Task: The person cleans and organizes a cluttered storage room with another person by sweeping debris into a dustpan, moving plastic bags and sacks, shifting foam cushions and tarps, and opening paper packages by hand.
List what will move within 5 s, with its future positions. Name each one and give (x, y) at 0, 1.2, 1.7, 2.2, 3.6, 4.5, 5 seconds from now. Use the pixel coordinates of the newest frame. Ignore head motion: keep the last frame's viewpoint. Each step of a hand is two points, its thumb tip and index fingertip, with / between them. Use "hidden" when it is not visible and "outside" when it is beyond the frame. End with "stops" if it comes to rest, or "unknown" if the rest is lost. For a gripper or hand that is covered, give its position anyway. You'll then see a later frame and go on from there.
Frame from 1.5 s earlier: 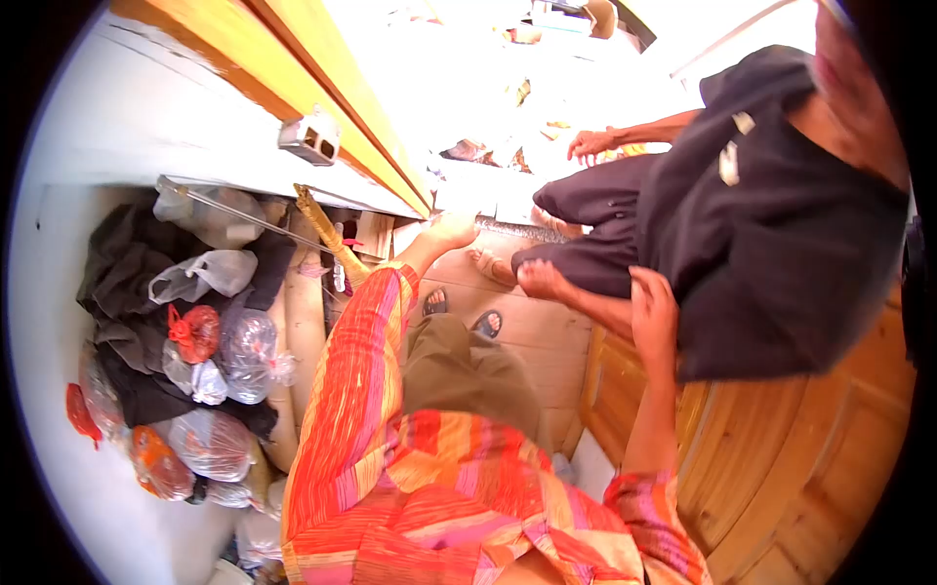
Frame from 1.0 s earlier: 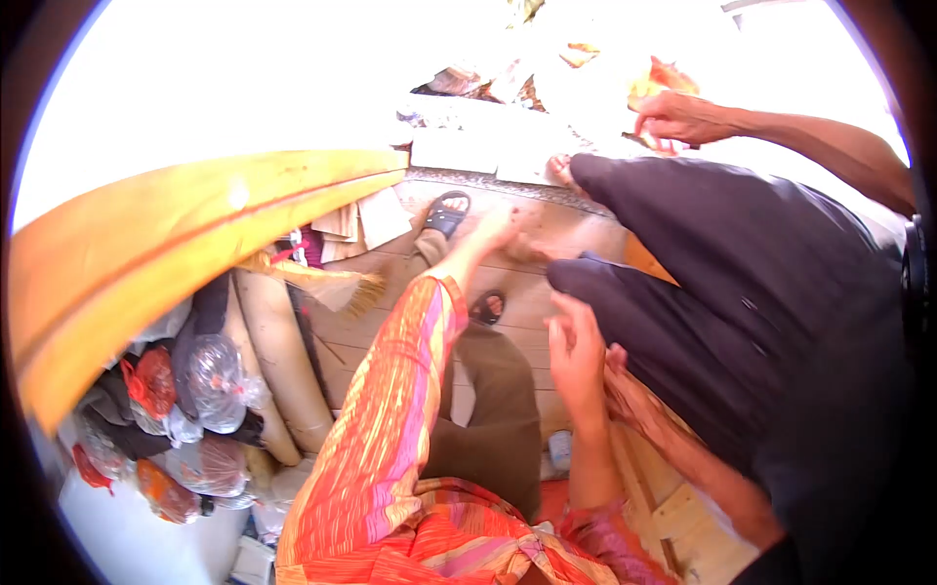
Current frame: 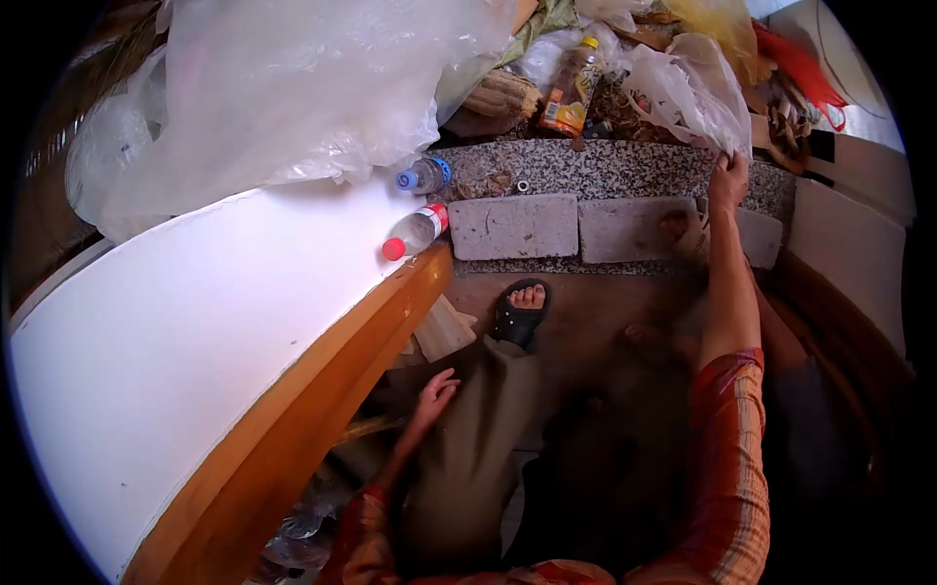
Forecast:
small white plastic bag with red print: (691, 94) outside outside outside outside outside outside
long-handled metal dustpan: hidden hidden (561, 541) (561, 541) outside outside outside
left hand: (453, 388)/(451, 368) outside outside outside outside outside outside
right hand: (720, 153)/(724, 148) outside outside outside outside outside outside

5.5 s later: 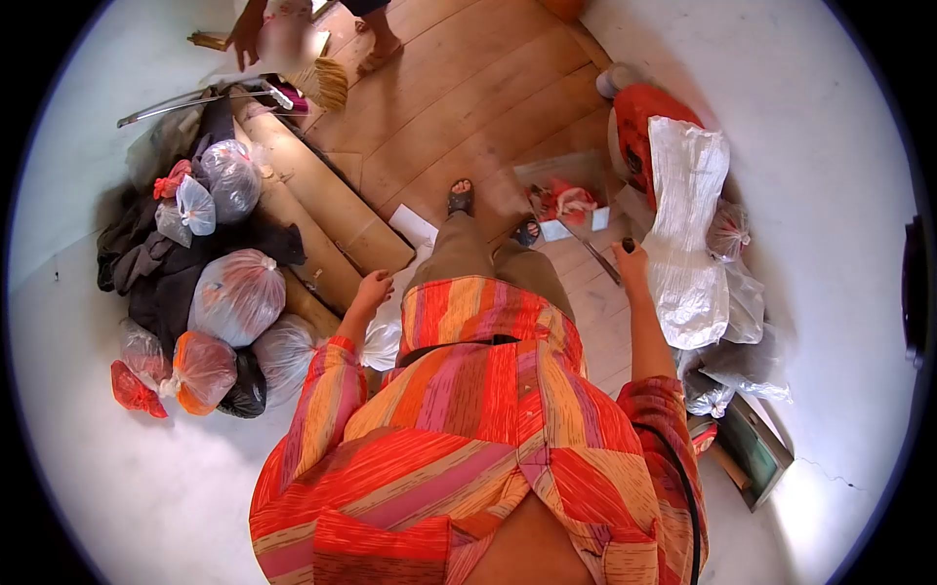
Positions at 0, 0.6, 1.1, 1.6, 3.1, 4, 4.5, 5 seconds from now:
long-handled metal dustpan: (564, 196) (602, 230) (585, 238) hidden hidden hidden hidden hidden
left hand: (389, 280)/(390, 272) (414, 281)/(404, 275) (422, 260)/(421, 262) (341, 264)/(344, 264) (588, 372)/(585, 367) (556, 443)/(562, 439) (514, 501)/(515, 496) (484, 501)/(495, 488)
right hand: (617, 244)/(621, 251) (647, 269)/(653, 267) (609, 258)/(602, 251) (506, 141)/(503, 140) (423, 327)/(423, 322) (431, 466)/(425, 460) (441, 502)/(428, 496) (438, 516)/(431, 526)

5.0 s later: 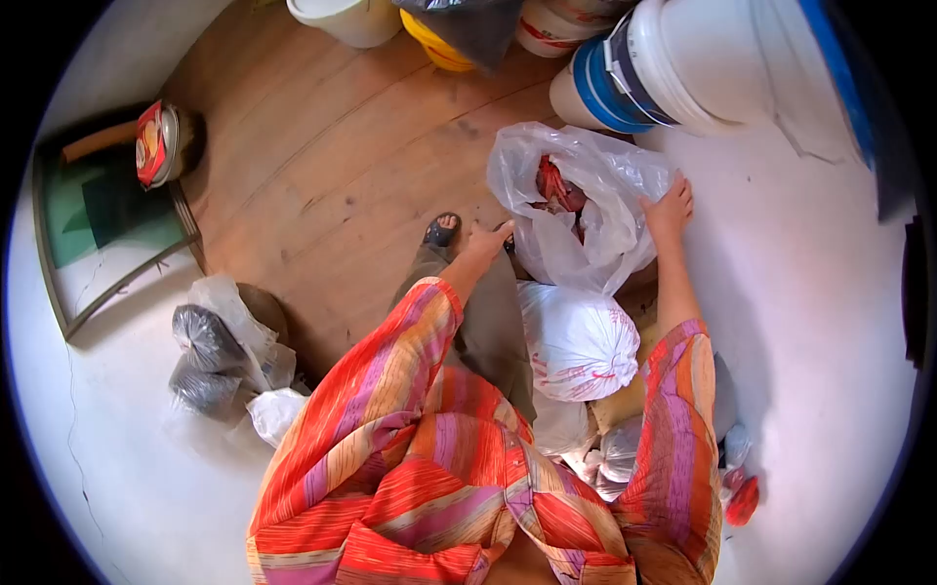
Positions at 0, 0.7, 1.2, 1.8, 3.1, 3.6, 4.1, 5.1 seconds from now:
large open translucent plastic bag: (578, 205) (583, 229) (605, 237) (588, 228) (325, 130) (294, 100) (307, 81) (307, 81)
left hand: (514, 221)/(483, 224) (527, 236)/(522, 237) (538, 266)/(537, 264) (536, 280)/(534, 278) (197, 86)/(196, 95) (225, 88)/(230, 86) (210, 97)/(204, 86) (619, 379)/(648, 363)
right hand: (648, 196)/(681, 173) (630, 263)/(628, 266) (693, 254)/(700, 254) (660, 203)/(653, 205) (347, 79)/(355, 62) (280, 77)/(293, 70) (429, 197)/(431, 193) (463, 461)/(461, 451)

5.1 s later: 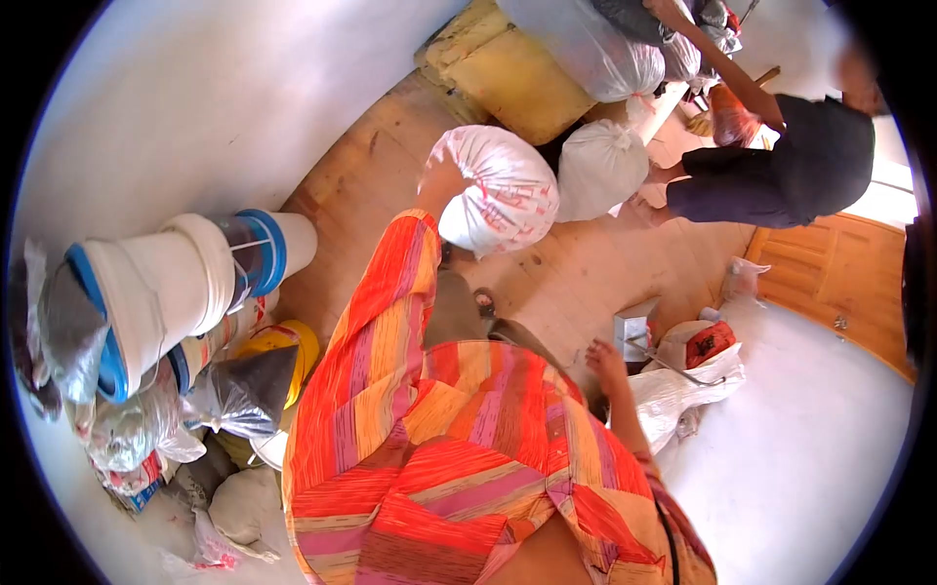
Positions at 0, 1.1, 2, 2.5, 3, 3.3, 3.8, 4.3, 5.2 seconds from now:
white tied sack with red lettering: (492, 190) (512, 220) (414, 217) (325, 182) (308, 185) stops
plain white tied sack: (600, 170) (600, 170) (600, 170) (600, 170) (600, 170) (600, 170) (600, 170) (596, 157) (616, 224)
left hand: (470, 182)/(442, 149) (482, 309)/(471, 297) (326, 288)/(326, 287) (313, 358)/(315, 353) (302, 310)/(307, 307) (291, 272)/(292, 268) (335, 224)/(335, 222) (471, 277)/(463, 276) (387, 248)/(374, 235)
right hand: (597, 347)/(593, 341) (524, 256)/(526, 258) (358, 208)/(357, 219) (273, 192)/(273, 199) (246, 195)/(256, 192) (347, 222)/(352, 221) (566, 210)/(572, 208) (595, 144)/(595, 138) (668, 240)/(664, 237)

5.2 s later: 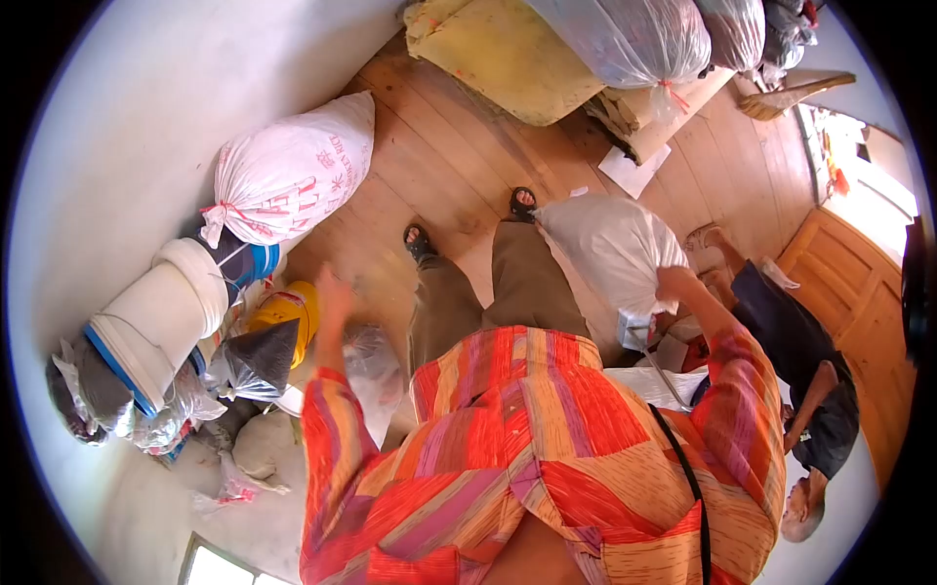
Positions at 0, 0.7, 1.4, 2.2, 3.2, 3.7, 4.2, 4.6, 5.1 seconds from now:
white tied sack with red lettering: (293, 173) (295, 167) (334, 227) (381, 341) (391, 436) (390, 436) (396, 440) (390, 441) (360, 437)
plain white tied sack: (615, 252) (546, 356) (551, 376) (586, 348) (436, 362) (381, 345) (325, 332) (297, 328) (291, 306)
left hand: (343, 283)/(331, 268) (248, 201)/(243, 197) (264, 292)/(263, 290) (363, 414)/(360, 411) (399, 487)/(403, 484) (408, 488)/(414, 486) (409, 484)/(421, 484) (405, 484)/(415, 485) (362, 473)/(371, 473)
right hand: (664, 297)/(665, 287) (529, 440)/(543, 432) (548, 443)/(562, 434) (593, 422)/(604, 407) (454, 451)/(456, 441) (351, 411)/(344, 400) (293, 383)/(290, 377) (270, 371)/(270, 369) (251, 356)/(253, 353)

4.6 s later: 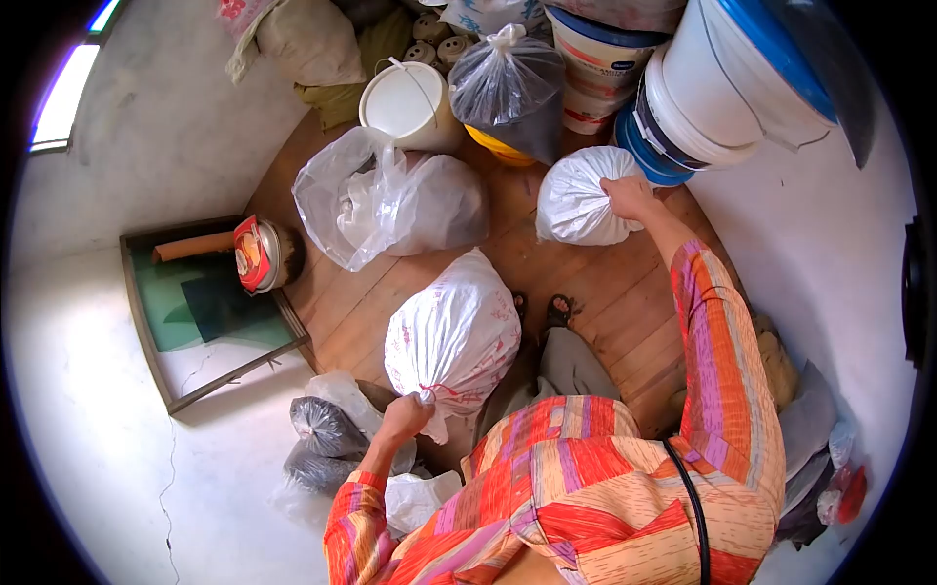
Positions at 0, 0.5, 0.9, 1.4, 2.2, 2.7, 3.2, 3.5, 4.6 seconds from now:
white tied sack with red lettering: (452, 336) (464, 296) (513, 226) (509, 241) (516, 283) (547, 261) (547, 261) (547, 261) hidden
small filled red plastic bag: (851, 494) (851, 494) (851, 494) (851, 494) (851, 494) (851, 494) (851, 494) (851, 494) (814, 542)
left hand: (433, 406)/(420, 409) (440, 334)/(425, 337) (464, 220)/(450, 223) (466, 237)/(460, 243) (509, 290)/(509, 263) (630, 432)/(631, 421) (707, 436)/(711, 431) (786, 452)/(788, 445) (821, 552)/(822, 553)
right hand: (619, 197)/(612, 190) (615, 149)/(612, 148) (591, 169)/(590, 152) (611, 231)/(610, 219) (527, 482)/(528, 477) (556, 533)/(559, 526) (597, 551)/(599, 546) (649, 561)/(647, 557) (772, 562)/(768, 575)

